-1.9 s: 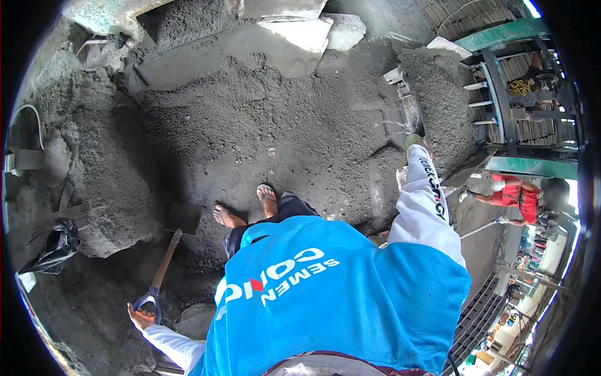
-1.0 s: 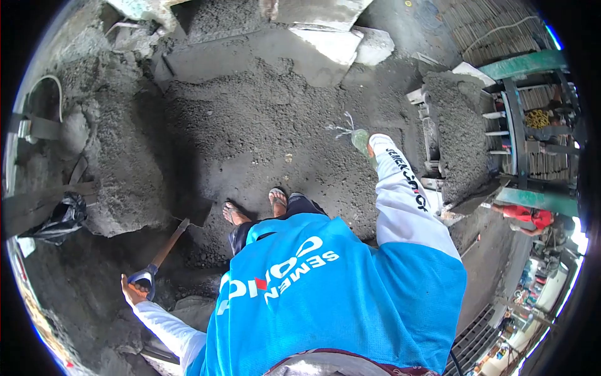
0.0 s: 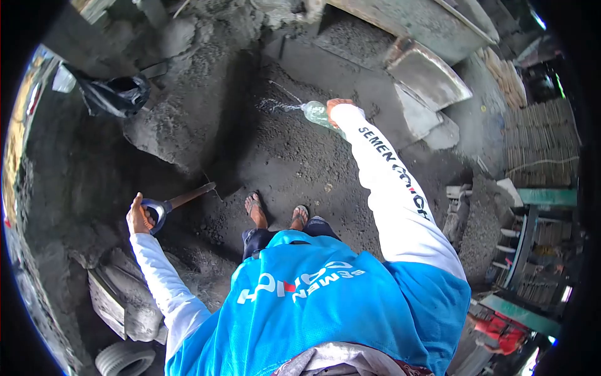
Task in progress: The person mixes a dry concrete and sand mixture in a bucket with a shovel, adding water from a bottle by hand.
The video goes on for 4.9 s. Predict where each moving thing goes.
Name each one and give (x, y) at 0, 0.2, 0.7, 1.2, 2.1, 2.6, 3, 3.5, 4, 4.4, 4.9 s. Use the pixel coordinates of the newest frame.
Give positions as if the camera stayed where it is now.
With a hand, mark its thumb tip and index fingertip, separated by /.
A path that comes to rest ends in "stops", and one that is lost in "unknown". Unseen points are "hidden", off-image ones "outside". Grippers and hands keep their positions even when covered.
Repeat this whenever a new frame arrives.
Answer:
shovel with wooden shaft and blue grip: (186, 197) (177, 203) (165, 204) (159, 198) (192, 164) (270, 204) (313, 232) (311, 223) (304, 205) (264, 231) (307, 191)
clear greenish plastic water bottle: (322, 115) (326, 111) (363, 115) (340, 107) (420, 207) (387, 275) (375, 308) (359, 328) stops
left hand: (139, 193)/(142, 206) (131, 206)/(135, 218) (122, 208)/(125, 220) (118, 196)/(122, 207) (160, 126)/(163, 135) (268, 164)/(260, 175) (333, 202)/(323, 206) (303, 194)/(294, 201) (229, 246)/(233, 253) (200, 290)/(208, 296) (256, 224)/(263, 231)
right hand: (338, 121)/(337, 117) (338, 117)/(339, 111) (371, 117)/(372, 110) (353, 104)/(353, 97) (425, 209)/(426, 210) (393, 281)/(396, 287) (375, 323)/(381, 328) (353, 291)/(361, 295) (316, 180)/(307, 187) (272, 216)/(273, 220) (303, 186)/(304, 188)

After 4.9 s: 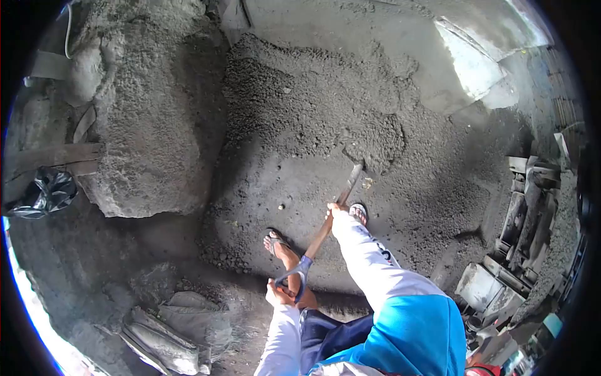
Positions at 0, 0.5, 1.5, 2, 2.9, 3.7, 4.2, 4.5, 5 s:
shovel with wooden shaft and blue grip: (333, 214) (462, 244) hidden (485, 336) (560, 292) (454, 355) (523, 329) hidden hidden
left hand: (266, 279)/(278, 288) (250, 332)/(267, 345) (525, 351)/(522, 341) outside/(481, 374) (559, 287)/(559, 285) outside (528, 331)/(527, 328) unknown
right hand: (329, 204)/(330, 207) (443, 259)/(448, 253) (461, 375)/(460, 367) outside (502, 362)/(499, 363) outside outside unknown

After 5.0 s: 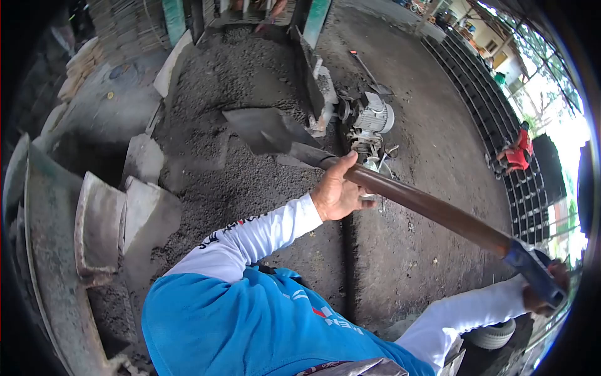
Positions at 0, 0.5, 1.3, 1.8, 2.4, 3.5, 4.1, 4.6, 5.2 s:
shovel with wooden shaft and blue grip: (376, 183) (257, 53) (259, 184) (223, 298) (250, 347) (205, 352) (229, 374) (297, 362) (266, 364)
left hand: (349, 150)/(367, 170) (227, 73)/(257, 73) (267, 171)/(268, 173) (209, 315)/(211, 312) (246, 364)/(247, 359) (224, 324)/(211, 322) outside (368, 374)/(369, 370) outside

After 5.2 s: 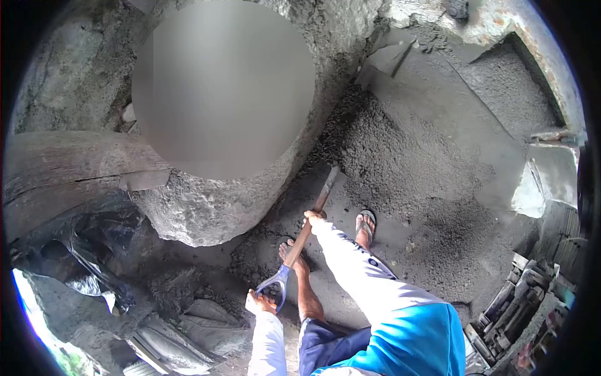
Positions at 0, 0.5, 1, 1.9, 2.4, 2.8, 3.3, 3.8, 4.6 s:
shovel with wooden shaft and blue grip: (309, 226) (385, 252) (534, 335) (285, 281) (338, 239) (395, 276) hidden hidden (486, 193)
left hand: (248, 289)/(256, 297) (258, 290)/(263, 302) (512, 334)/(504, 332) (201, 340)/(212, 343) (261, 284)/(266, 295) (286, 302)/(288, 313) (520, 356)/(511, 358) unknown
right hand: (306, 209)/(305, 211) (369, 245)/(371, 245) (539, 319)/(537, 319) (281, 277)/(281, 279) (335, 224)/(336, 225) (391, 263)/(392, 261) unknown

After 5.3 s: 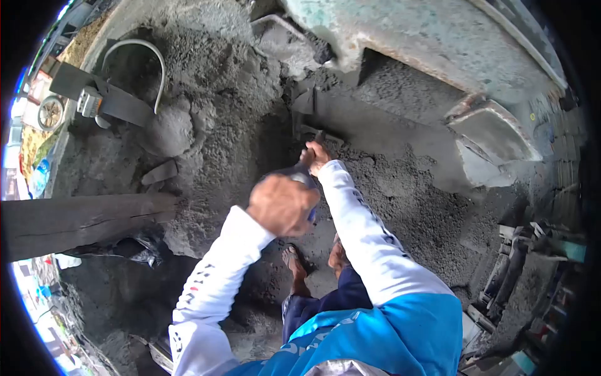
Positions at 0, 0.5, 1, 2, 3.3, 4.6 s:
shovel with wooden shaft and blue grip: (309, 158) (284, 219) (261, 276) (325, 261) (386, 258) (312, 262)
left hand: (306, 226)/(302, 213) (279, 310)/(271, 304) (229, 331)/(239, 333) (247, 300)/(253, 312) (282, 274)/(286, 285) (231, 289)/(235, 300)
right hand: (306, 147)/(307, 148) (286, 211)/(289, 213) (253, 267)/(253, 266) (316, 256)/(316, 258) (395, 239)/(395, 242) (304, 256)/(303, 257)

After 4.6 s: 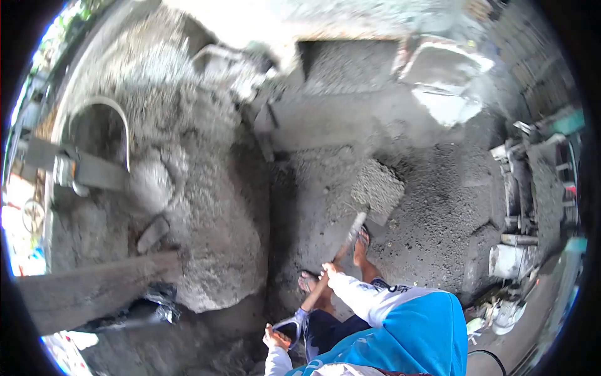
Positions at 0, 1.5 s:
shovel with wooden shaft and blue grip: (335, 263) (537, 225)
left hand: (267, 324)/(275, 334) (429, 267)/(423, 259)
right hand: (324, 261)/(324, 264) (501, 245)/(505, 245)

